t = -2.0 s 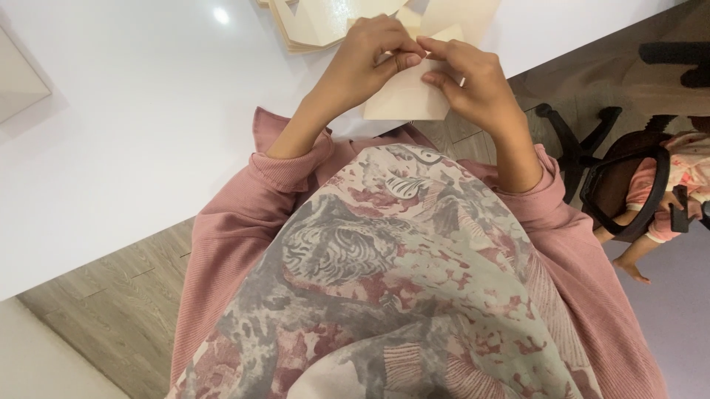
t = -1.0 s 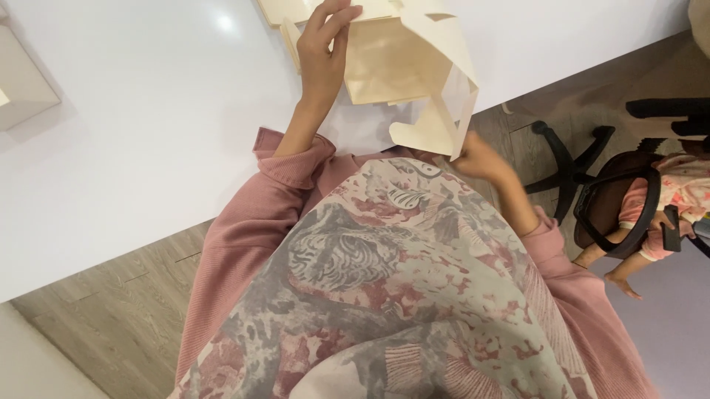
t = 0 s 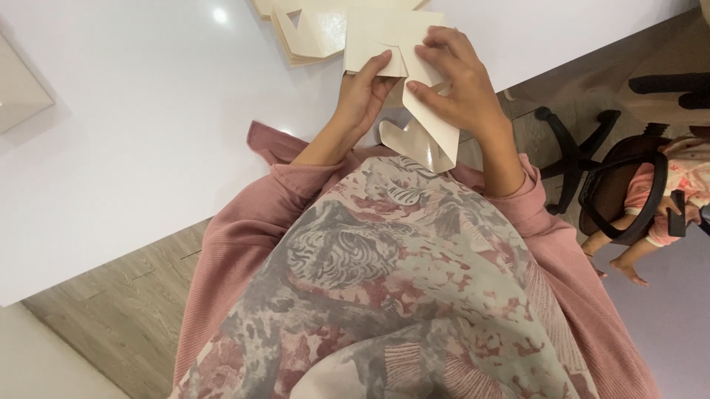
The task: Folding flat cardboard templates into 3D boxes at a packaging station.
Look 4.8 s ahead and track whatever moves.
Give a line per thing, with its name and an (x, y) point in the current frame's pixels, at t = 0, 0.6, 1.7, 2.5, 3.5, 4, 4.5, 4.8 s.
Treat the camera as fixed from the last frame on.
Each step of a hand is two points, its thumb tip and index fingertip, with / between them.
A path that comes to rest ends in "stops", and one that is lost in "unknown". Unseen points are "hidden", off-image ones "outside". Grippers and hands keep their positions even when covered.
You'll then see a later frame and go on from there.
cream cardboard box with window: (405, 72) (413, 64) (426, 8) (432, 18) (428, 29) (427, 34) (477, 28) outside
left hand: (387, 52)/(388, 38) (404, 49)/(408, 34) (427, 15)/outside (407, 5)/outside (411, 30)/(412, 2) (420, 23)/(429, 5) (324, 6)/outside (388, 32)/outside
right hand: (410, 82)/(417, 52) (417, 67)/(428, 28) (470, 34)/(458, 13) (448, 85)/(444, 46) (416, 69)/outside (419, 64)/outside outside (491, 2)/outside

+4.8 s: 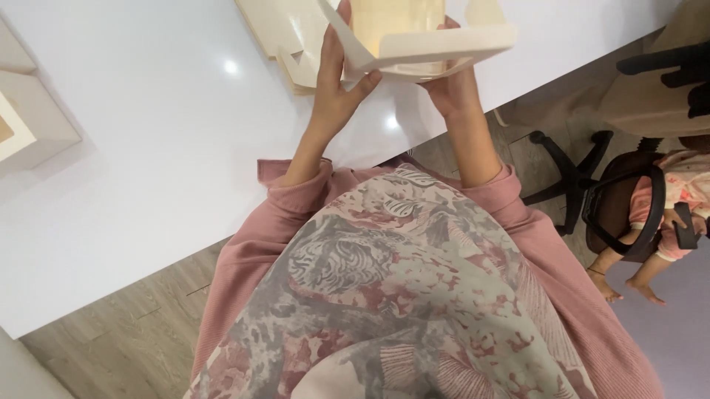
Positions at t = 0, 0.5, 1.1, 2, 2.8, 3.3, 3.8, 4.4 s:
cream cardboard box with window: (405, 35) (369, 52) (384, 63) (379, 78) (387, 71) (393, 75) (388, 61) (367, 58)
left hand: (375, 65)/(342, 9) (347, 74)/(317, 58) (354, 89)/(337, 82) (350, 106)/(340, 100) (382, 121)/(340, 81) (389, 124)/(351, 84) (360, 77)/(339, 51) (284, 71)/(299, 38)
right hand: (465, 36)/(450, 8) (425, 80)/(404, 53) (409, 72)/(410, 58) (400, 97)/(403, 92) (414, 99)/(424, 67) (426, 117)/(417, 78) (433, 66)/(416, 56) (389, 95)/(410, 57)

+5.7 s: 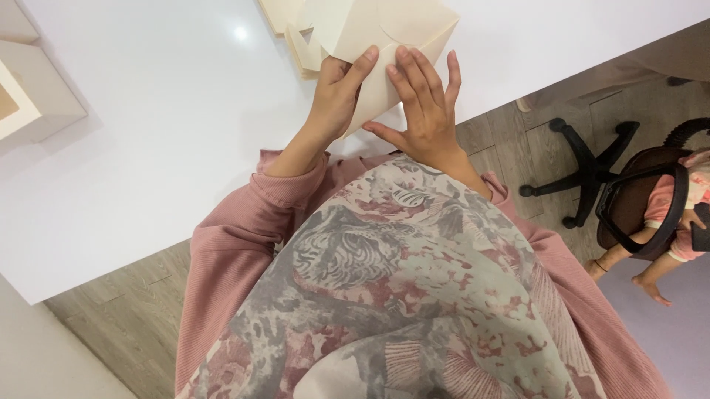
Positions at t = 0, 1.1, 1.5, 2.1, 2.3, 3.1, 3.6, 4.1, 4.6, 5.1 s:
cream cardboard box with window: (383, 50) (386, 55) (388, 82) (417, 79) (408, 78) (412, 70) (414, 71) (423, 61) (448, 40) (439, 35)
left hand: (375, 50)/(351, 87) (390, 70)/(392, 45) (385, 77)/(383, 55) (414, 78)/(414, 47) (407, 76)/(395, 72) (384, 70)/(364, 35) (389, 62)/(371, 65) (413, 62)/(355, 0) (361, 38)/outside (392, 55)/(398, 13)
right hand: (359, 123)/(390, 66) (391, 104)/(427, 55) (407, 82)/(428, 45) (450, 74)/(435, 11) (438, 70)/(433, 14) (448, 57)/(452, 7) (444, 66)/(441, 7) (451, 74)/(461, 13) (482, 49)/(478, 1) (482, 19)/(459, 14)

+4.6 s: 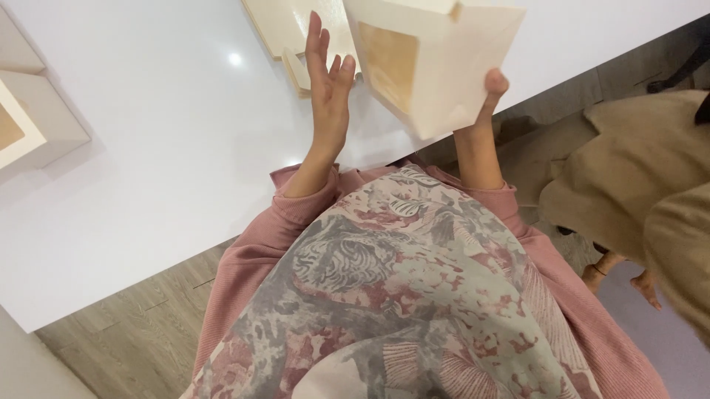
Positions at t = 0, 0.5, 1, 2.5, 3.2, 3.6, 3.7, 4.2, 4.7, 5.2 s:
cream cardboard box with window: (433, 61) (425, 57) (405, 61) (400, 107) (398, 102) (402, 97) (401, 97) (401, 96) (430, 100) (421, 99)
left hand: (352, 61)/(318, 19) (381, 75)/(385, 38) (397, 92)/(371, 26) (397, 93)/(389, 86) (395, 64)/(391, 59) (401, 57)/(395, 53) (400, 56)/(396, 52) (404, 53)/(400, 52) (431, 51)/(428, 50) (406, 66)/(416, 53)
right hand: (464, 68)/(459, 26) (464, 41)/(442, 37) (463, 42)/(431, 60) (395, 106)/(411, 80) (403, 77)/(421, 63) (395, 88)/(422, 65) (395, 87)/(423, 64) (388, 90)/(414, 66) (428, 125)/(444, 59) (413, 114)/(430, 63)

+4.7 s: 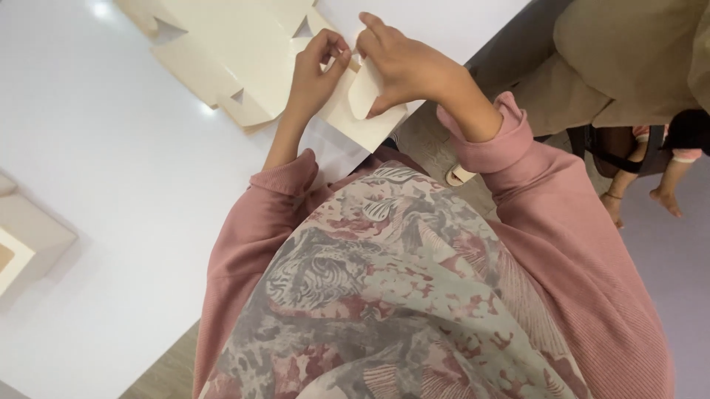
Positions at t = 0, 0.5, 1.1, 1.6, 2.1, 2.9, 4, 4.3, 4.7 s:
cream cardboard box with window: (364, 98) (355, 99) (354, 96) (344, 94) (343, 99) (342, 95) (343, 97) (344, 95) (337, 104)
left hand: (347, 52)/(344, 52) (331, 74)/(335, 59) (335, 81)/(330, 73) (327, 69)/(320, 64) (329, 73)/(325, 71) (328, 68)/(318, 60) (331, 61)/(329, 54) (325, 58)/(325, 55) (314, 63)/(319, 60)
right hand: (372, 121)/(363, 55) (352, 116)/(351, 64) (340, 88)/(357, 53) (329, 94)/(344, 72) (347, 118)/(340, 84) (323, 101)/(330, 71) (327, 92)/(326, 58) (342, 71)/(336, 40) (338, 107)/(335, 65)

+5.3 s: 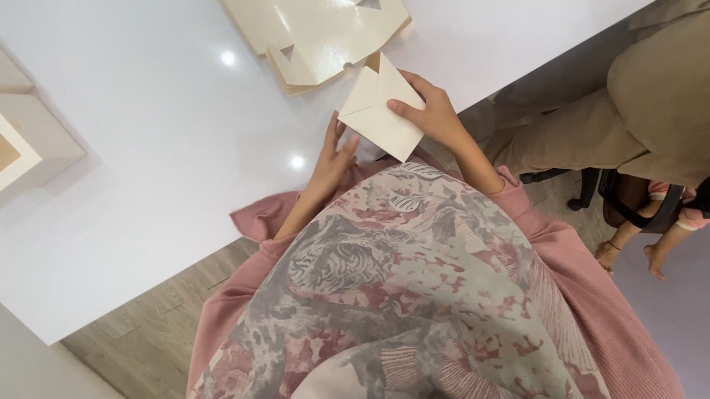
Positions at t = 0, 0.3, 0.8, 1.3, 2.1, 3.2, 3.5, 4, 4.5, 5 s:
cream cardboard box with window: (383, 109) (367, 68) (364, 87) (382, 137) (378, 139) (381, 137) (376, 130) (370, 101) (366, 91) (370, 94)
left hand: (354, 132)/(328, 108) (360, 106)/(317, 66) (351, 103)/(322, 66) (355, 135)/(349, 97) (367, 143)/(359, 111) (359, 154)/(348, 123) (354, 143)/(342, 116) (333, 97)/(321, 75) (328, 61)/(331, 57) (336, 63)/(340, 54)
right hand: (390, 102)/(395, 69) (365, 114)/(378, 67) (367, 126)/(371, 89) (395, 128)/(388, 102) (371, 136)/(381, 123) (411, 131)/(417, 116) (413, 106)/(416, 100) (405, 77)/(408, 38) (388, 51)/(392, 42) (386, 51)/(384, 43)

